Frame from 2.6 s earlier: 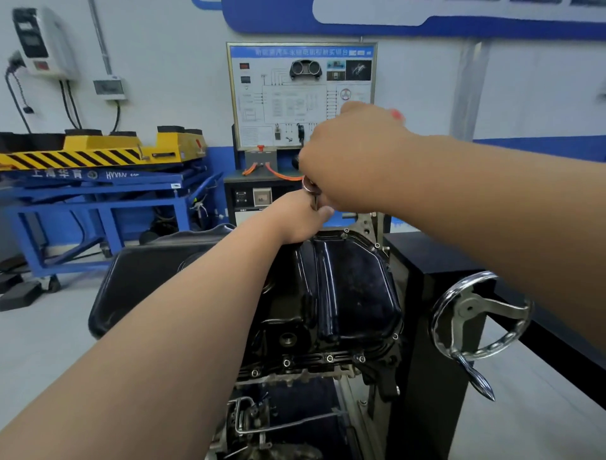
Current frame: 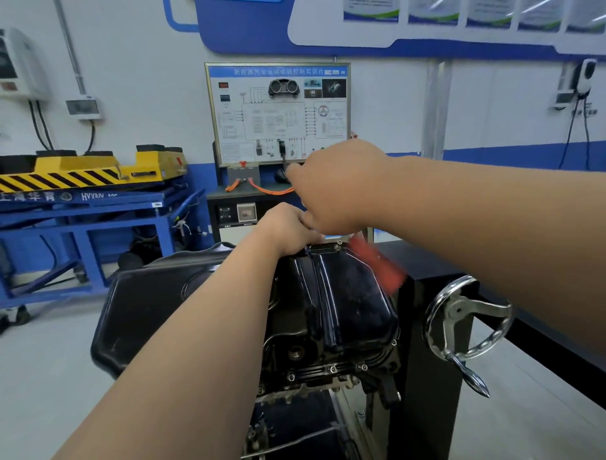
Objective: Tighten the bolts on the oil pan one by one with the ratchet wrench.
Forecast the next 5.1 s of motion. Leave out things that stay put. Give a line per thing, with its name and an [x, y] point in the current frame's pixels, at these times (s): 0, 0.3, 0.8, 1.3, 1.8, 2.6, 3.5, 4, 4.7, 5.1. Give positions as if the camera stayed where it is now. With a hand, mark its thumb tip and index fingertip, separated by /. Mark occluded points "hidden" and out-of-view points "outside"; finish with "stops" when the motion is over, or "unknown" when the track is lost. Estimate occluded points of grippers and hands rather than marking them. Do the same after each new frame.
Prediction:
ratchet wrench with red handle: [360, 247] [319, 161] [320, 196] [318, 212] [313, 200] [295, 254] [309, 201] [317, 191] [361, 234] [321, 250]
left hand: [316, 233]/[310, 231] [317, 235]/[316, 233] [320, 233]/[310, 234] [324, 233]/[314, 235] [327, 227]/[320, 231] [327, 234]/[317, 229] [320, 234]/[312, 235] [324, 232]/[316, 235] [316, 235]/[315, 234] [321, 231]/[316, 237]
right hand: [308, 196]/[309, 184] [316, 183]/[291, 177] [321, 195]/[333, 172] [311, 188]/[333, 176] [315, 195]/[340, 190] [290, 201]/[328, 196] [312, 195]/[315, 178] [320, 192]/[339, 184] [308, 194]/[337, 191] [295, 203]/[333, 196]

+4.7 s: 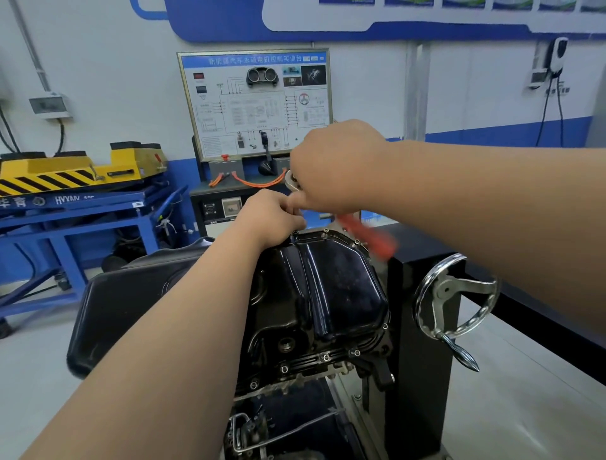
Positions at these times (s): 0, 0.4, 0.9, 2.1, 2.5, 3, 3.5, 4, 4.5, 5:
ratchet wrench with red handle: [347, 220] [306, 239] [313, 228] [301, 188] [311, 190] [303, 188] [304, 181] [352, 206] [361, 208] [328, 237]
left hand: [302, 224]/[300, 222] [306, 219]/[301, 226] [306, 218]/[297, 220] [305, 211]/[304, 215] [308, 204]/[305, 211] [303, 202]/[306, 222] [303, 199]/[299, 215] [296, 199]/[293, 216] [299, 203]/[292, 221] [285, 216]/[286, 224]
right hand: [289, 181]/[318, 176] [276, 191]/[314, 182] [287, 180]/[326, 176] [300, 172]/[328, 164] [310, 179]/[312, 170] [298, 180]/[311, 168] [296, 185]/[311, 164] [284, 182]/[318, 166] [288, 193]/[316, 172] [272, 200]/[312, 186]

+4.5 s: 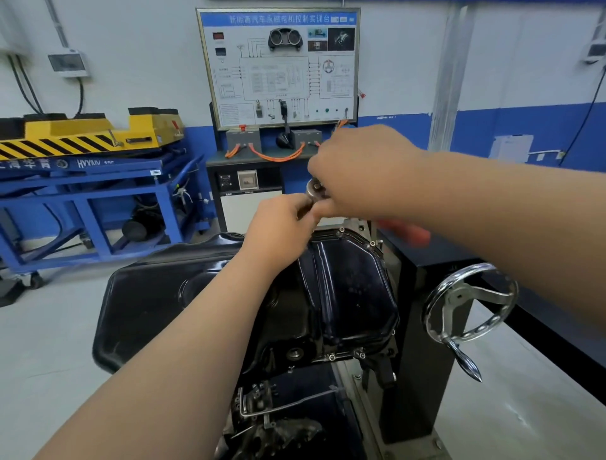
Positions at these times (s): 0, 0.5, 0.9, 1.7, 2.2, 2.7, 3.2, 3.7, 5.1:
ratchet wrench with red handle: [381, 222] [344, 249] [330, 245] [334, 153] [317, 192] [315, 189] [344, 216] [372, 242] [357, 231]
left hand: [317, 208]/[309, 228] [301, 220]/[302, 231] [306, 208]/[307, 214] [319, 209]/[311, 225] [321, 211]/[310, 220] [325, 213]/[321, 215] [306, 219]/[307, 225] [317, 216]/[312, 237] [354, 202]/[358, 218]
right hand: [306, 202]/[337, 183] [290, 209]/[332, 199] [302, 192]/[323, 185] [329, 180]/[291, 171] [303, 205]/[333, 181] [320, 184]/[344, 191] [319, 185]/[333, 190] [303, 201]/[343, 202] [345, 166]/[387, 171]

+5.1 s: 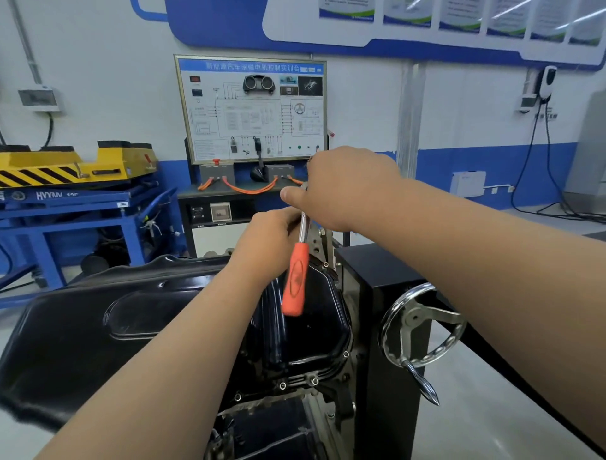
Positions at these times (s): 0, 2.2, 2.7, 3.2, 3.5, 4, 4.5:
ratchet wrench with red handle: [300, 248] [299, 250] [312, 264] [318, 226] [303, 225] [312, 148] [307, 193]
left hand: [300, 222]/[301, 236] [306, 212]/[311, 218] [281, 218]/[303, 202] [315, 209]/[294, 214] [307, 192]/[313, 185] [290, 189]/[308, 193] [297, 184]/[306, 177]
right hand: [282, 185]/[322, 189] [321, 205]/[309, 204] unknown

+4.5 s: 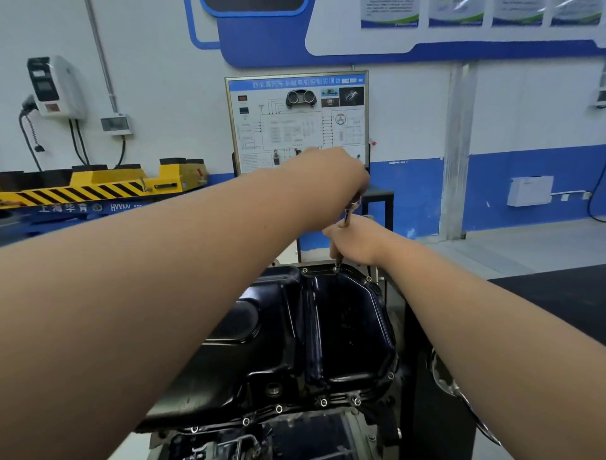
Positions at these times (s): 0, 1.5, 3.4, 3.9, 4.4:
ratchet wrench with red handle: [350, 207] [322, 153] [374, 163] [340, 257] [339, 261]
left hand: [340, 198]/[349, 191] [341, 193]/[364, 187] [346, 197]/[368, 203] [342, 195]/[338, 195] [352, 199]/[351, 197]
right hand: [325, 224]/[331, 253] [331, 230]/[334, 253] [334, 229]/[341, 244] [335, 230]/[335, 245] [330, 230]/[335, 252]

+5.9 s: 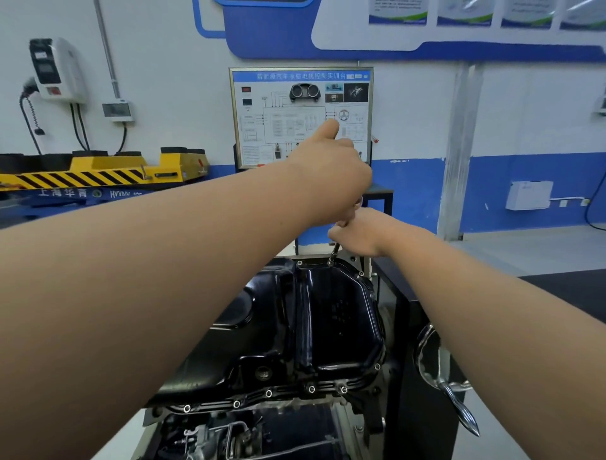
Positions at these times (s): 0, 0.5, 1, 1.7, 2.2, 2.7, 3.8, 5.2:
ratchet wrench with red handle: [341, 226] [364, 157] [307, 249] [391, 243] [349, 188] [376, 249] [386, 238] [372, 238]
left hand: [351, 199]/[335, 196] [354, 200]/[377, 200] [357, 199]/[331, 194] [330, 173]/[343, 206] unknown
right hand: [333, 229]/[346, 240] [329, 226]/[333, 238] [327, 227]/[333, 243] [338, 212]/[354, 216] [320, 190]/[346, 207] [342, 203]/[341, 214] [339, 197]/[353, 206] [353, 200]/[358, 214]

